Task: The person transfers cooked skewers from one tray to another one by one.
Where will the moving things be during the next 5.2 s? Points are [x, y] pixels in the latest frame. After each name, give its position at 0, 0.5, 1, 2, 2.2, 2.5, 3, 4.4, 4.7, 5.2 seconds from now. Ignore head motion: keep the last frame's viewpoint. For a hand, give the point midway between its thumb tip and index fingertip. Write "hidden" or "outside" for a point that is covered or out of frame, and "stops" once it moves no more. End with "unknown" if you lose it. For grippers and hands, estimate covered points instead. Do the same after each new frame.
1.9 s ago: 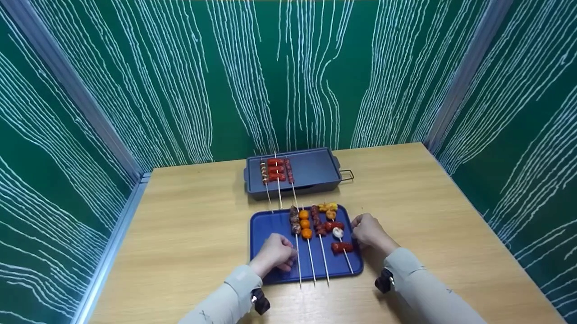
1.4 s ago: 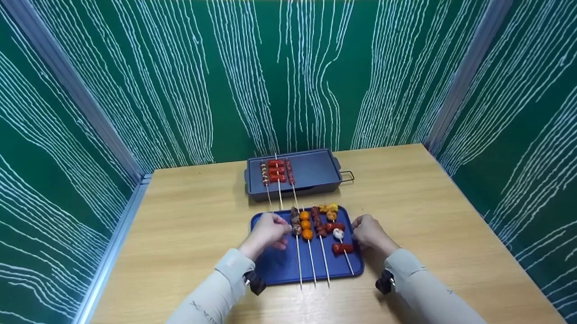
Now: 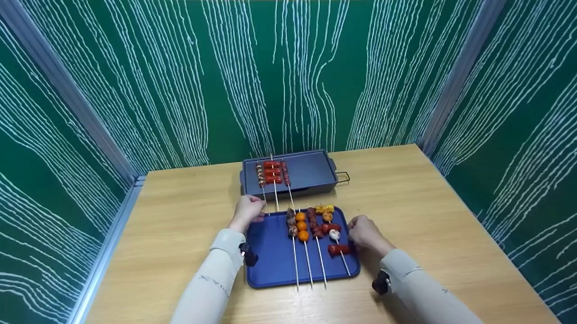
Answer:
mixed meat and vegetable skewer: [261, 180] [261, 180] [261, 180] [259, 179] [257, 178] [257, 176] [257, 181] [260, 214] [263, 224] [270, 235]
left hand: [275, 201] [278, 200] [280, 197] [278, 196] [277, 195] [276, 195] [274, 201] [277, 239] [280, 247] [286, 258]

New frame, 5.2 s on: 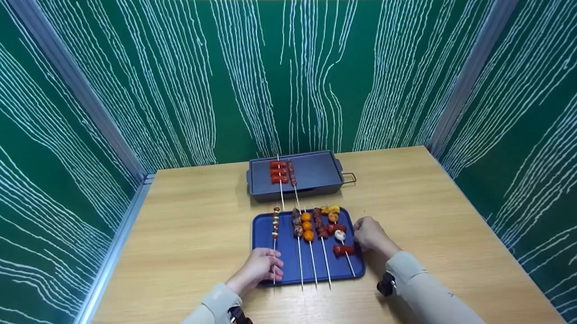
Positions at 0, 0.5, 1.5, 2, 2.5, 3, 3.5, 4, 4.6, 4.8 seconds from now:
mixed meat and vegetable skewer: [275, 234] [284, 236] [288, 237] stops
left hand: [291, 258] [300, 260] [304, 259] [302, 261] [299, 246] [296, 209] [295, 194] [292, 196] [296, 196] [298, 195]

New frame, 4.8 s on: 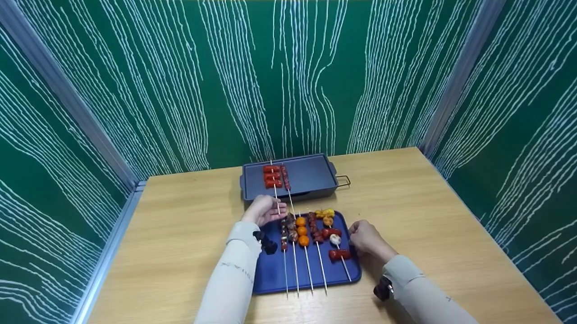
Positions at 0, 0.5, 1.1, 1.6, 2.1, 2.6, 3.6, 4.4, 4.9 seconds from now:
skewer of three red sausages: [274, 183] [274, 182] [273, 182] [268, 179] [262, 177] [258, 186] [261, 214] [265, 240] [268, 248]
left hand: [292, 200] [294, 201] [291, 198] [286, 198] [281, 199] [278, 208] [279, 240] [283, 266] [286, 273]

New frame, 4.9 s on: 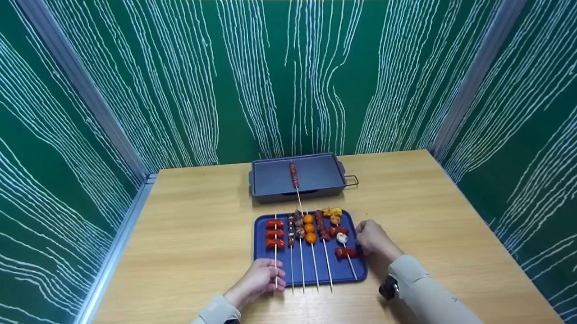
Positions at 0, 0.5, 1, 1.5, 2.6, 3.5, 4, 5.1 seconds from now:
left hand: [293, 268] [297, 269] [293, 270] [295, 246] [312, 193] [309, 196] [311, 199] [313, 200]

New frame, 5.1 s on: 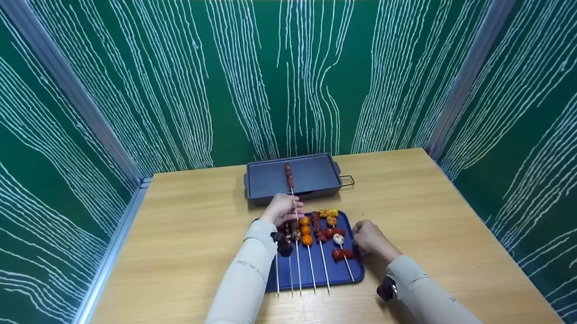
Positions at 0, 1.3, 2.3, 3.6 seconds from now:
thin red meat skewer: [291, 184] [271, 189] [256, 210] [257, 243]
left hand: [309, 202] [290, 210] [273, 233] [271, 268]

